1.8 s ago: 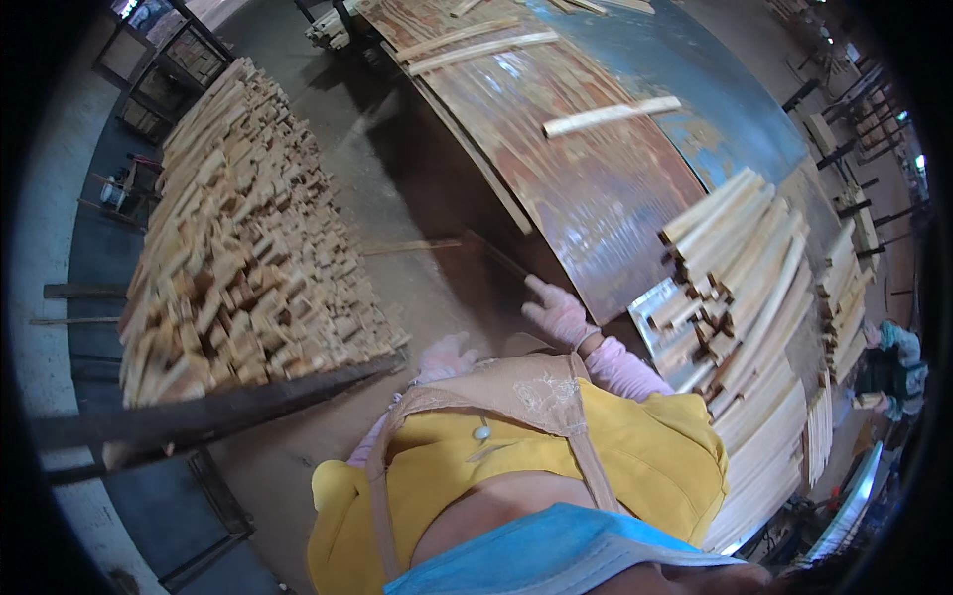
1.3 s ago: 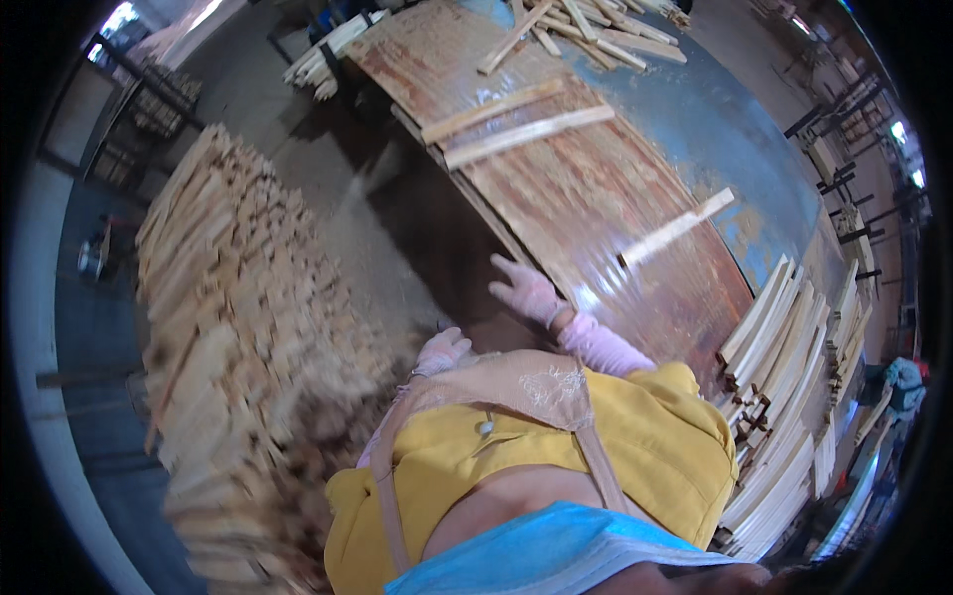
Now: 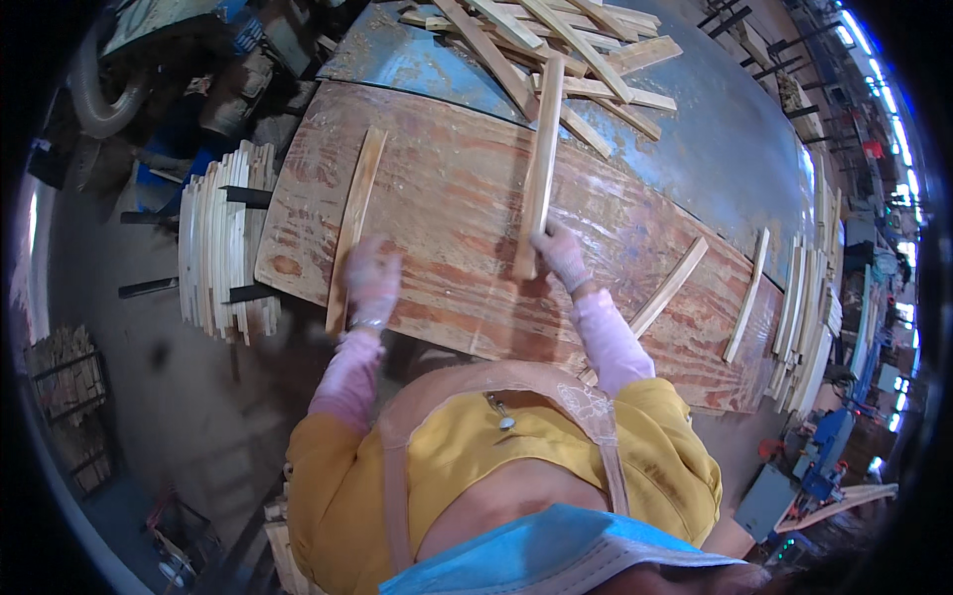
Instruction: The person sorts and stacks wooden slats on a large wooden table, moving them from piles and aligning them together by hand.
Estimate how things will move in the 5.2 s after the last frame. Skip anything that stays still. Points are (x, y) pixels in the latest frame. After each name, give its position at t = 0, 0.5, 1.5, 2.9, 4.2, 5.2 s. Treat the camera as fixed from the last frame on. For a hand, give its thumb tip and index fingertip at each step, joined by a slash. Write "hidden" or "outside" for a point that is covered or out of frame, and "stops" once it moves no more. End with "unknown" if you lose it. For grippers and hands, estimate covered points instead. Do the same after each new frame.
pale wooden slat: (660, 299) (660, 299) (660, 299) (660, 299) (651, 302) (604, 266)
light wooden slat: (542, 164) (435, 170) (438, 127) (380, 164) (511, 210) (520, 220)
reddish wooden slat: (488, 57) (487, 64) (456, 128) (444, 145) (672, 325) (672, 325)
pale wooden slat: hidden hidden (517, 7) (402, 184) (522, 227) (530, 230)
left hand: (400, 261)/(382, 239) (438, 216)/(443, 217) (460, 190)/(452, 182) (419, 222)/(410, 211) (512, 268)/(480, 224) (508, 263)/(495, 234)
right hand: (526, 238)/(530, 227) (498, 123)/(510, 105) (516, 46)/(521, 15) (437, 192)/(460, 158) (596, 342)/(626, 339) (590, 314)/(594, 301)

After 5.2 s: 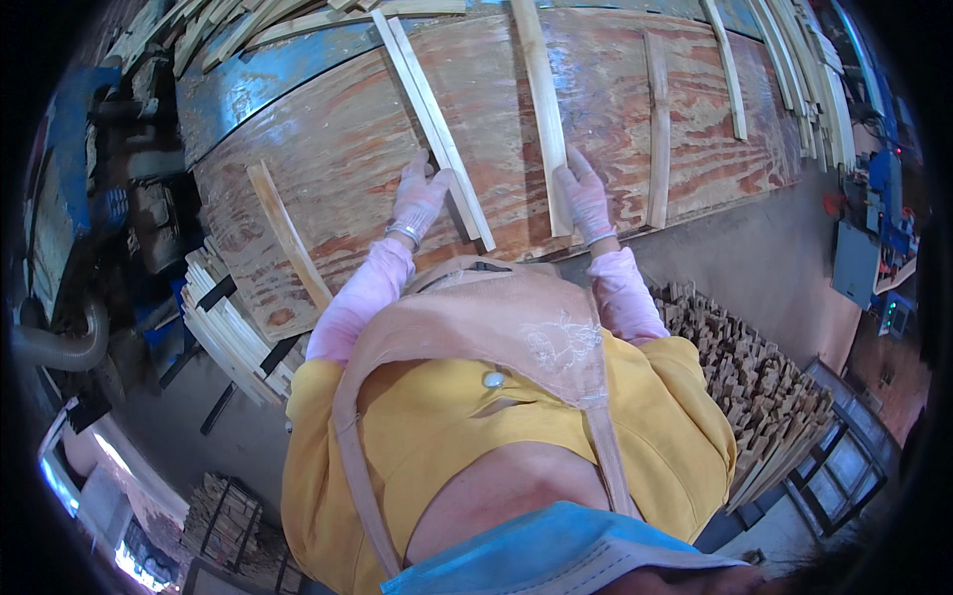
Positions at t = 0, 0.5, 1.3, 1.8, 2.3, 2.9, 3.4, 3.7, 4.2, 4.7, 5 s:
pale wooden slat: (542, 112) (495, 124) (529, 129) (554, 129) (554, 138) (564, 93) hidden hidden hidden hidden hidden
light wooden slat: (426, 129) (480, 129) (510, 131) (535, 139) (538, 148) (534, 71) hidden hidden hidden hidden hidden
pale wooden slat: (442, 131) (488, 128) (519, 131) (544, 135) (547, 146) (547, 75) hidden hidden hidden hidden hidden
light wooden slat: (343, 18) (343, 18) (343, 18) (343, 18) (343, 18) (343, 18) (326, 72) (316, 87) (360, 105) (364, 149) (487, 122)
pale wooden slat: outside outside outside outside outside outside outside outside (369, 83) (367, 143) (502, 122)
pale curved wooden slat: outside outside outside outside outside outside outside outside (324, 10) (428, 84) (561, 86)
left hand: (447, 173)/(421, 155) (490, 180)/(478, 153) (500, 180)/(500, 156) (506, 181)/(509, 162) (527, 208)/(527, 175) (501, 168)/(506, 155) (368, 76)/(374, 75) (353, 98)/(354, 96) (431, 148)/(403, 139) (427, 192)/(409, 175) (526, 199)/(493, 171)
right hand: (559, 167)/(558, 150) (539, 191)/(533, 173) (539, 216)/(556, 182) (566, 170)/(541, 166) (565, 167)/(570, 153) (457, 56)/(467, 23) (391, 20)/(397, 11) outside (381, 66)/(387, 70) (511, 123)/(486, 139) (616, 145)/(577, 146)

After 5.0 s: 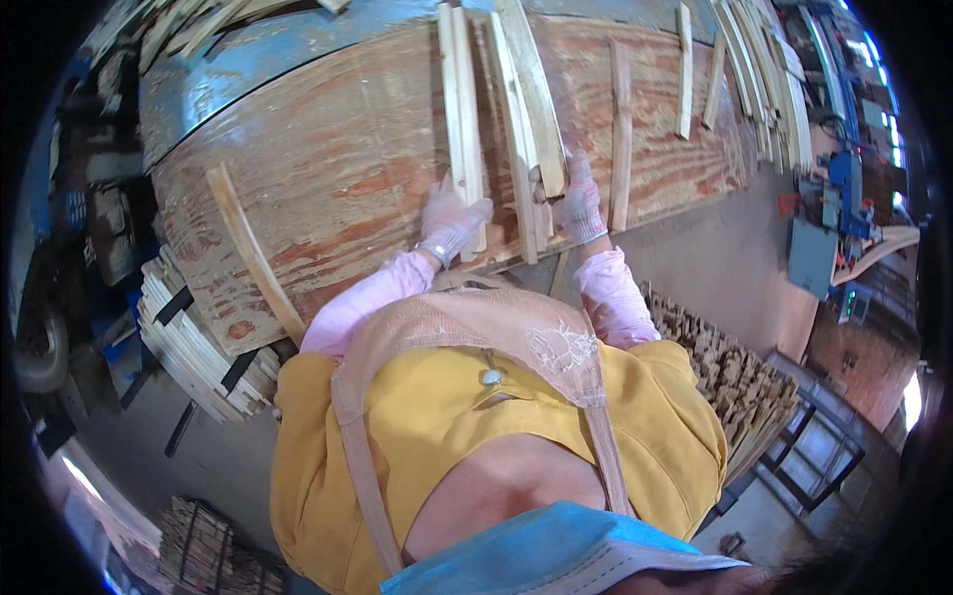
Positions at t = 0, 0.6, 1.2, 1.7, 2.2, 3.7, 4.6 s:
pale curved wooden slat: (533, 92) (379, 185) (234, 206) (235, 214) (235, 224) stops
light wooden slat: hidden hidden hidden hidden (257, 37) (287, 126) (306, 190)
curved wooden slat: hidden hidden hidden hidden outside (268, 94) (304, 165)
pale wooden slat: hidden hidden hidden outside outside outside (498, 102)
left hand: (489, 204)/(456, 176) (405, 210)/(393, 170) (253, 236)/(228, 231) (267, 242)/(241, 235) (290, 105)/(288, 101) (318, 137)/(315, 133) (350, 221)/(336, 205)
right hand: (582, 152)/(542, 152) (522, 179)/(506, 179) (383, 186)/(381, 170) (362, 137)/(358, 118) (317, 59)/(321, 49) outside (503, 220)/(520, 194)

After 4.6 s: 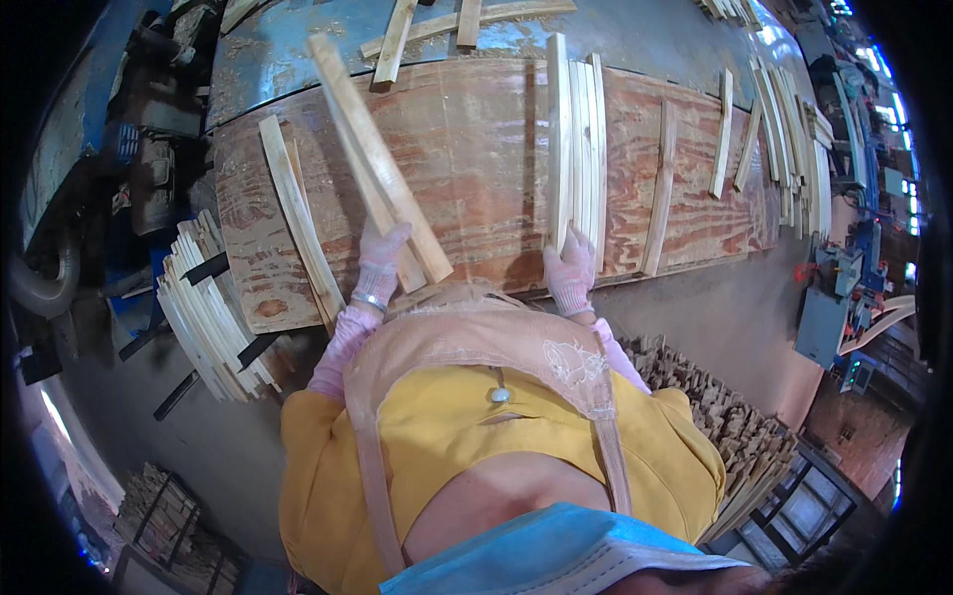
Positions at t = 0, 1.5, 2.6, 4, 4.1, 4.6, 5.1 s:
light wooden slat: (372, 186) (510, 161) (547, 167) hidden hidden hidden hidden
curved wooden slat: (381, 161) (672, 238) (663, 162) (665, 189) stops
pale wooden slat: (558, 141) (542, 168) hidden hidden hidden hidden hidden
light wooden slat: (469, 18) (469, 18) (469, 18) (520, 131) (529, 133) (545, 138) hidden
knotted wooden slat: (395, 39) (395, 39) (395, 39) (400, 80) (399, 98) (509, 130) (532, 131)
left hand: (409, 224)/(396, 207) (523, 223)/(503, 204) (492, 101)/(463, 71) (385, 155)/(401, 145) (384, 178)/(404, 165) (464, 219)/(471, 195) (411, 73)/(409, 63)
right hand: (549, 251)/(566, 229) (657, 236)/(678, 227) (645, 185)/(667, 169) (515, 214)/(539, 192) (522, 213)/(547, 191) (491, 159)/(500, 159) (515, 169)/(544, 150)

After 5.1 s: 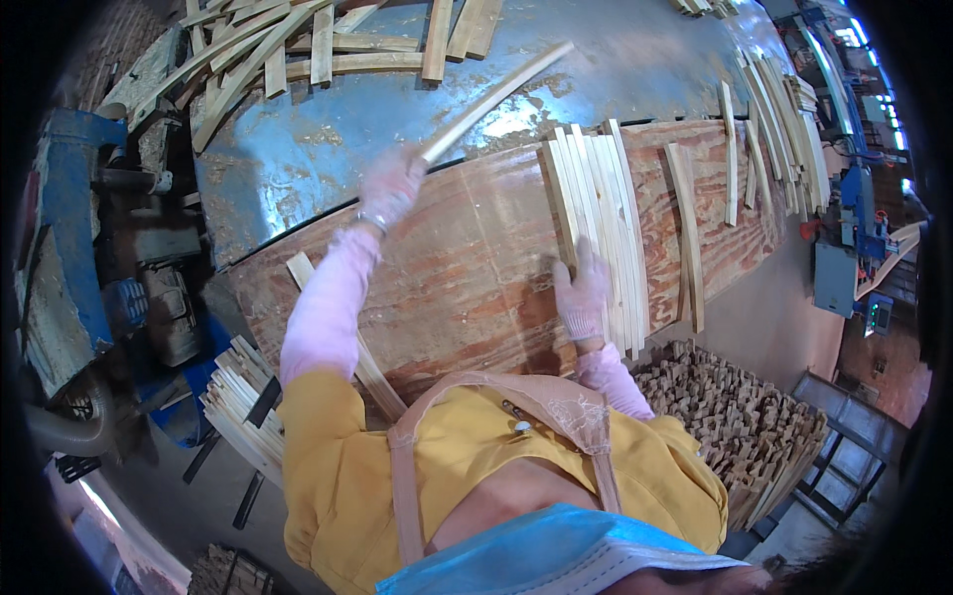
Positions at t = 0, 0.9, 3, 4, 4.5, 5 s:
curved wooden slat: (484, 107) (547, 170) hidden hidden hidden hidden
reddish wooden slat: (438, 37) (455, 82) (558, 216) (605, 240) (612, 227) (612, 227)
light wooden slat: (465, 27) (465, 27) (439, 245) (547, 247) hidden hidden
light wooden slat: (485, 27) (485, 27) (518, 178) (557, 227) hidden hidden
left hand: (427, 175)/(419, 160) (464, 150)/(470, 163) (486, 329)/(465, 308) (552, 318)/(525, 292) (364, 178)/(326, 169) (318, 104)/(297, 110)
right hand: (556, 263)/(580, 237) (505, 187)/(507, 171) (568, 315)/(585, 274) (621, 304)/(652, 272) (497, 312)/(496, 277) (474, 247)/(474, 216)

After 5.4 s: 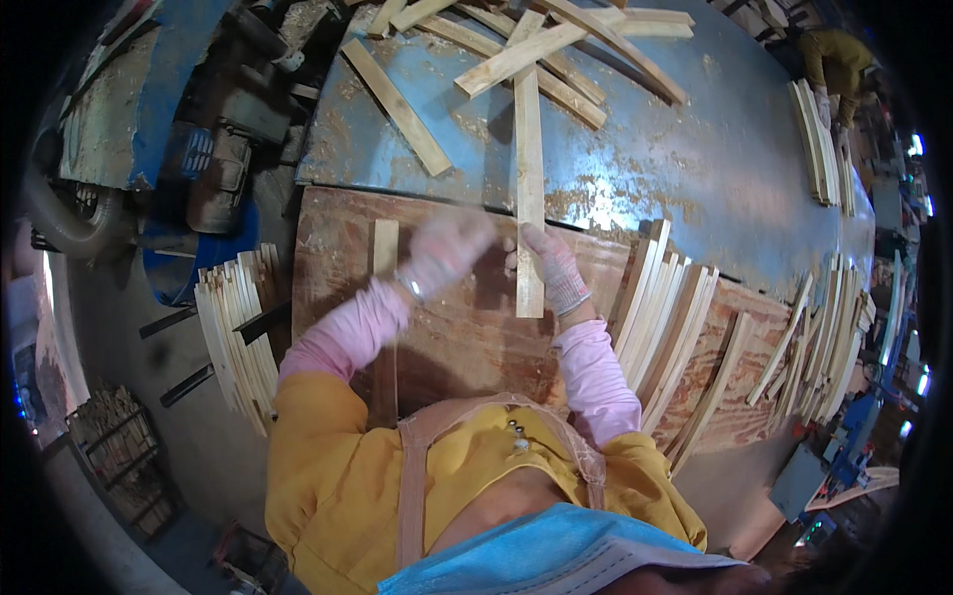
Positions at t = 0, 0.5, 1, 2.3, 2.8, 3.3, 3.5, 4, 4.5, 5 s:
pale wooden slat: (529, 190) (612, 324) (608, 322) (624, 317) hidden hidden hidden hidden hidden hidden
light curved wooden slat: (396, 107) (389, 111) (553, 315) (605, 342) hidden hidden hidden hidden hidden hidden
pale knotted wooden slat: (533, 51) (533, 51) (533, 51) (553, 185) (574, 268) (658, 345) stops
light wooden slat: hidden hidden hidden (577, 84) (577, 84) (577, 84) (577, 84) (589, 14) outside (557, 118)
brown curved wooden slat: (618, 45) (618, 45) (618, 45) (618, 45) (618, 45) (618, 45) (618, 45) (618, 45) (550, 36) (603, 220)
left hand: (492, 228)/(475, 211) (403, 117)/(382, 101) (534, 336)/(550, 314) (522, 258)/(518, 271) (510, 95)/(491, 64) (515, 143)/(505, 124) (545, 123)/(529, 109) (549, 64)/(537, 69) (551, 80)/(519, 58) (475, 179)/(495, 176)
right hand: (525, 233)/(513, 234) (595, 384)/(578, 370) (566, 410)/(582, 392) (551, 302)/(564, 279) (577, 332)/(573, 311) (625, 417)/(638, 415) (627, 413)/(647, 408) (602, 311)/(619, 289) (592, 121)/(598, 85) (571, 315)/(589, 295)

